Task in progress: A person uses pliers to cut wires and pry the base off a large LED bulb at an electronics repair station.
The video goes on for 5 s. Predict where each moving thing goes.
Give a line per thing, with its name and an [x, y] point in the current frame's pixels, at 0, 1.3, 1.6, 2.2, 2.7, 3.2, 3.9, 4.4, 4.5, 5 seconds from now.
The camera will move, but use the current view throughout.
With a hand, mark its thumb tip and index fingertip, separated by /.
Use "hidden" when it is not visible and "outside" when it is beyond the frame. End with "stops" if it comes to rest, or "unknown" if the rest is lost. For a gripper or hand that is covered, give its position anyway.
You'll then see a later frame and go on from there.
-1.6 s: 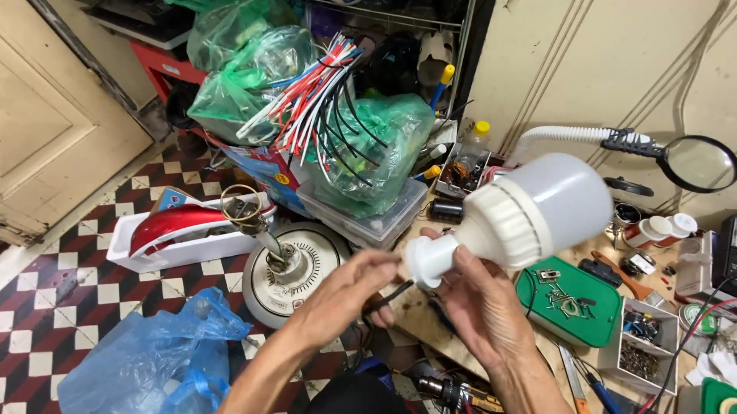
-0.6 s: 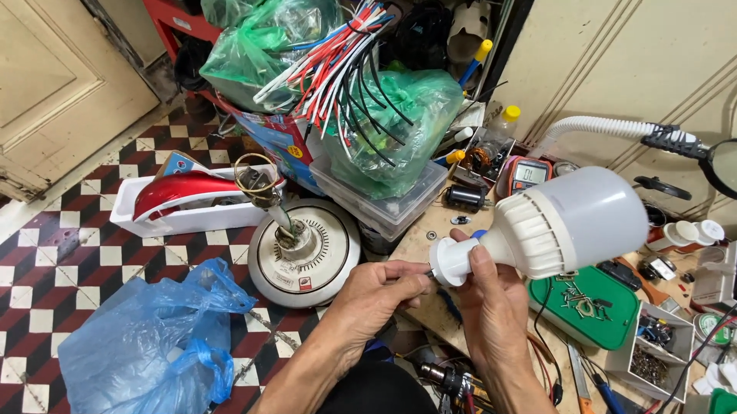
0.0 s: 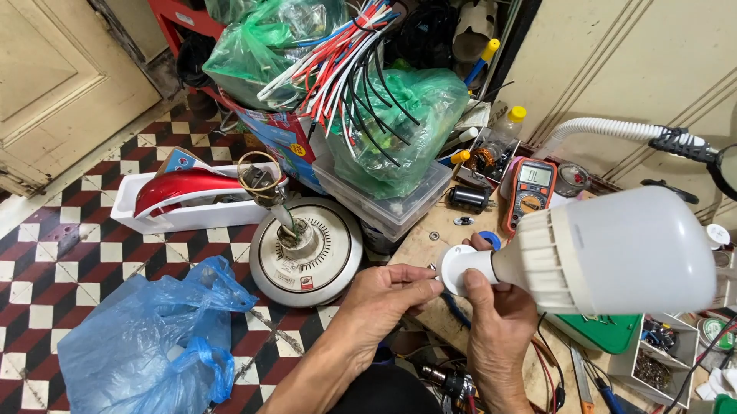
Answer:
large white LED bulb with socket base: [593, 255] [539, 239] [519, 247] [560, 250] [561, 253] [491, 274] [470, 245] [449, 250] [451, 247] [453, 255]
left hand: [441, 287]/[435, 278] [468, 294]/[466, 292] [451, 310]/[446, 310] [442, 304]/[437, 302] [422, 294]/[426, 291] [407, 280]/[402, 282] [398, 261]/[396, 261] [396, 253]/[389, 250] [397, 253]/[384, 245] [399, 249]/[384, 255]
right hand: [470, 271]/[486, 242] [492, 270]/[459, 245] [477, 281]/[446, 262] [477, 281]/[453, 262] [455, 277]/[459, 252] [429, 286]/[446, 276] [481, 251]/[469, 238] [463, 256]/[486, 241] [450, 256]/[494, 225] [451, 263]/[495, 231]

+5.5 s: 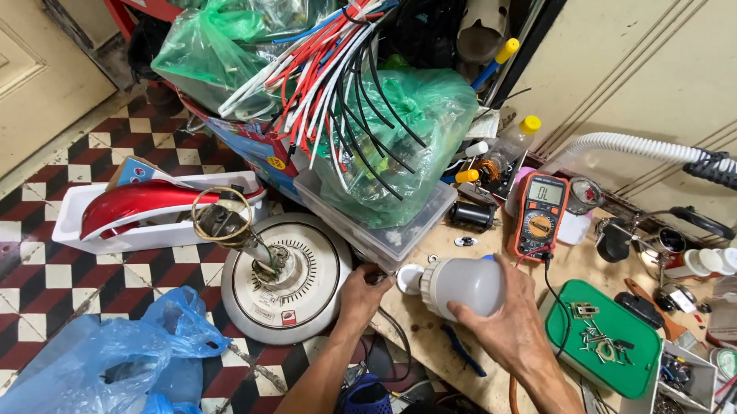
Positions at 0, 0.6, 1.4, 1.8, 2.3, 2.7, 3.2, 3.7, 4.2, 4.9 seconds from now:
large white LED bulb with socket base: [456, 286] [465, 275] [488, 259] [480, 255] [484, 248] [488, 249] [489, 251] [498, 246] [491, 245] [483, 240]
left hand: [395, 277]/[374, 268] [382, 372]/[383, 368] [385, 330]/[374, 303] [431, 276]/[419, 253] [437, 274]/[421, 249] [394, 288]/[382, 278] [384, 284]/[379, 280] [395, 267]/[388, 277] [430, 281]/[419, 260] [440, 264]/[429, 240]
right hand: [454, 307]/[499, 255] [461, 295]/[509, 249] [483, 272]/[526, 230] [481, 273]/[529, 229] [486, 263]/[529, 222] [485, 265]/[529, 224] [486, 266]/[530, 225] [492, 258]/[540, 220] [487, 259]/[532, 220] [483, 252]/[528, 211]

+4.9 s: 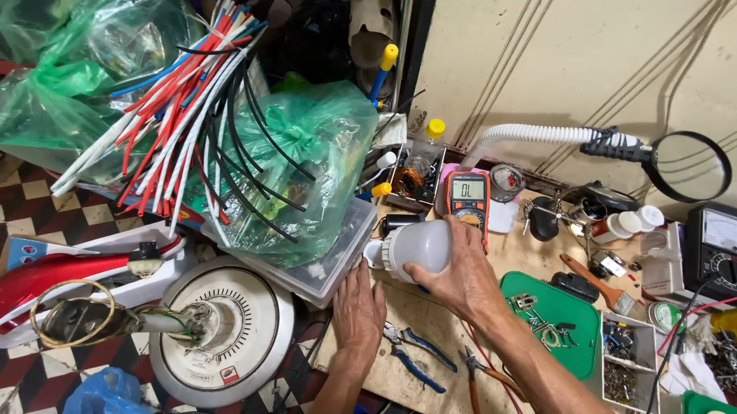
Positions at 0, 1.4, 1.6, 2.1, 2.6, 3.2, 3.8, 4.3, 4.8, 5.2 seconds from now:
left hand: [379, 282]/[363, 260] [377, 274]/[368, 246] stops
right hand: [407, 269]/[447, 216] [608, 347]/[597, 345] [588, 348]/[577, 351] [558, 334]/[548, 327] [597, 326]/[583, 324] [598, 350]/[586, 356] [601, 339]/[591, 335] [583, 332]/[583, 330] [573, 339]/[572, 341] [593, 324]/[593, 328]

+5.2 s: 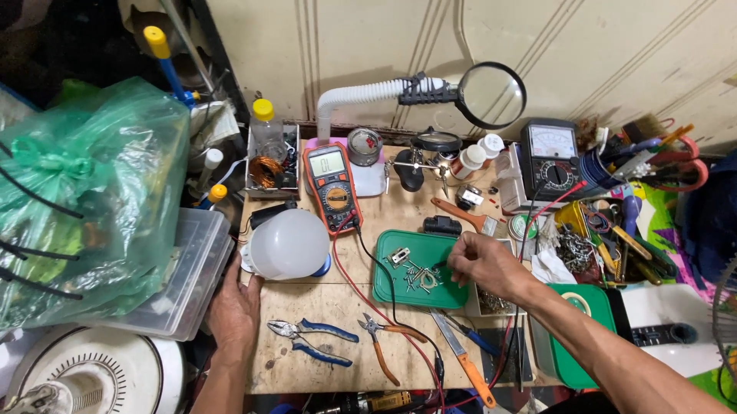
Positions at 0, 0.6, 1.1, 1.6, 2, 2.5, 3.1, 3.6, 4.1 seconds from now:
right hand: [454, 259]/[454, 262] [442, 251]/[428, 248] [441, 261]/[427, 252] [431, 257]/[423, 258] [429, 259]/[427, 261] [447, 271]/[442, 272] [428, 283]/[425, 287] [416, 287]/[418, 287] [442, 288]/[428, 288]

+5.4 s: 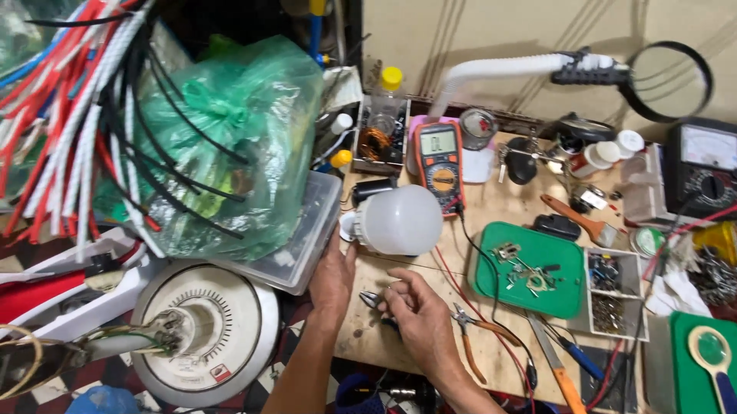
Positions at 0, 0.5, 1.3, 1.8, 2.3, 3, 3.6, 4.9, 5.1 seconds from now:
left hand: [354, 246]/[337, 222] [344, 253]/[336, 230] [356, 246]/[338, 223] [353, 247]/[339, 223] [354, 245]/[338, 222] [325, 226]/[347, 241] [291, 251]/[323, 243] [329, 270]/[352, 251] [347, 249]/[339, 227]
right hand: [388, 294]/[384, 277] [371, 299]/[366, 288] [407, 324]/[403, 316] [413, 315]/[407, 310] [388, 290]/[387, 283] [345, 236]/[351, 246] [341, 232]/[352, 242] [367, 265]/[357, 266] [407, 269]/[418, 253]

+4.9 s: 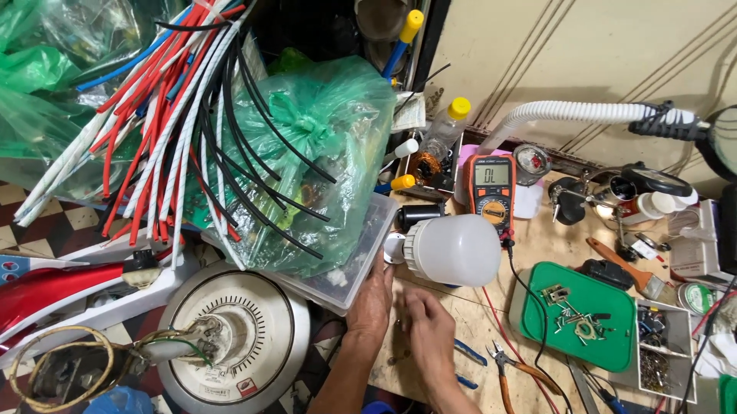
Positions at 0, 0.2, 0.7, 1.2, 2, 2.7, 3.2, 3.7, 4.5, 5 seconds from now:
left hand: [362, 291]/[385, 274] [382, 272]/[376, 249] [397, 277]/[380, 244] [381, 284]/[370, 270] [395, 267]/[393, 259] [394, 260]/[394, 255] [393, 271]/[391, 259] [393, 275]/[382, 255] [400, 276]/[385, 248] [398, 272]/[384, 243]
right hand: [413, 295]/[401, 294] [467, 307]/[478, 291] [439, 273]/[470, 205] [447, 266]/[471, 201] [451, 267]/[474, 201] [448, 267]/[474, 205] [446, 267]/[472, 204] [447, 270]/[473, 205] [444, 267]/[473, 202] [480, 273]/[524, 194]

